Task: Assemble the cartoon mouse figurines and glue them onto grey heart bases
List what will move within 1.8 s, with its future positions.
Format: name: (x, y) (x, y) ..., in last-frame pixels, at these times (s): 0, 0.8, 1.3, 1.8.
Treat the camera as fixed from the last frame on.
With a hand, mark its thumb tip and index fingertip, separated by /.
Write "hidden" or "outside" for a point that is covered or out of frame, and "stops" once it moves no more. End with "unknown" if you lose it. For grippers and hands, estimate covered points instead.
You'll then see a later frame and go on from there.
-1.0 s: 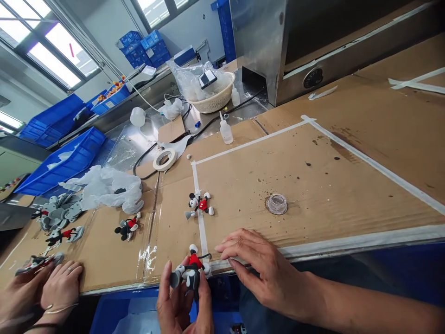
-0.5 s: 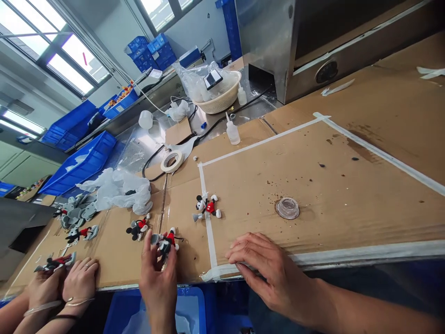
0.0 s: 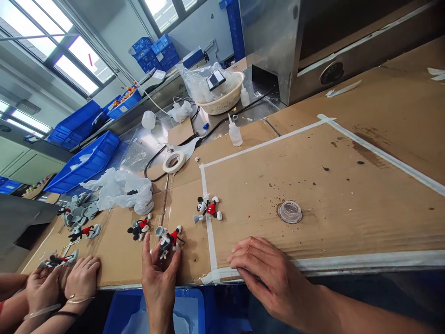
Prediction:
Mickey Mouse figurine: (169, 241) (167, 240) (179, 275) (196, 283)
left hand: (178, 246)/(148, 233) (173, 244)/(160, 239) (190, 289)/(179, 268) (206, 301)/(184, 278)
right hand: (242, 265)/(230, 269) (243, 266)/(231, 273) (211, 281)/(198, 255) (209, 280)/(198, 271)

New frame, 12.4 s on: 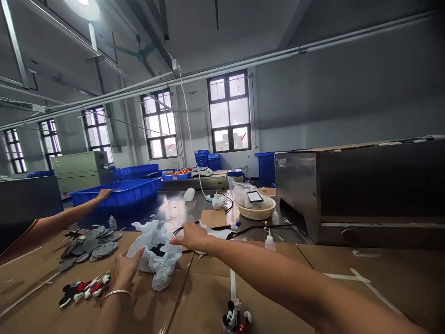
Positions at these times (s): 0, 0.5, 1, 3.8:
white plastic bag of black parts: (157, 251) (160, 248) (180, 229) (220, 240)
right hand: (175, 237)/(180, 231) (172, 240)/(175, 239) (192, 218)/(194, 218) unknown

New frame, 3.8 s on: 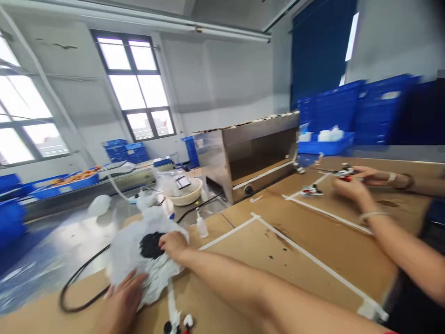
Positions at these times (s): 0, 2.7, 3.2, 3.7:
white plastic bag of black parts: (147, 252) (153, 261) stops

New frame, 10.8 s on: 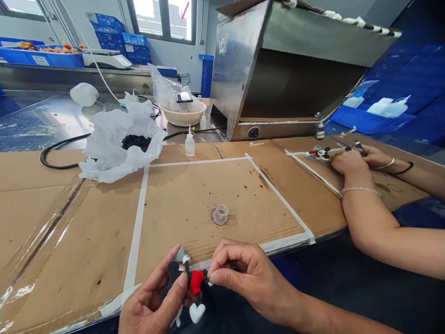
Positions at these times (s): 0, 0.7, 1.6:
Mickey Mouse figurine: (191, 282) (192, 278) (194, 270)
small black tail piece: (209, 281) (206, 267) (205, 265)
left hand: (187, 266)/(181, 247) (191, 267)/(175, 245) (196, 272)/(165, 249)
right hand: (208, 274)/(211, 280) (208, 270)/(208, 279) (203, 266)/(204, 277)

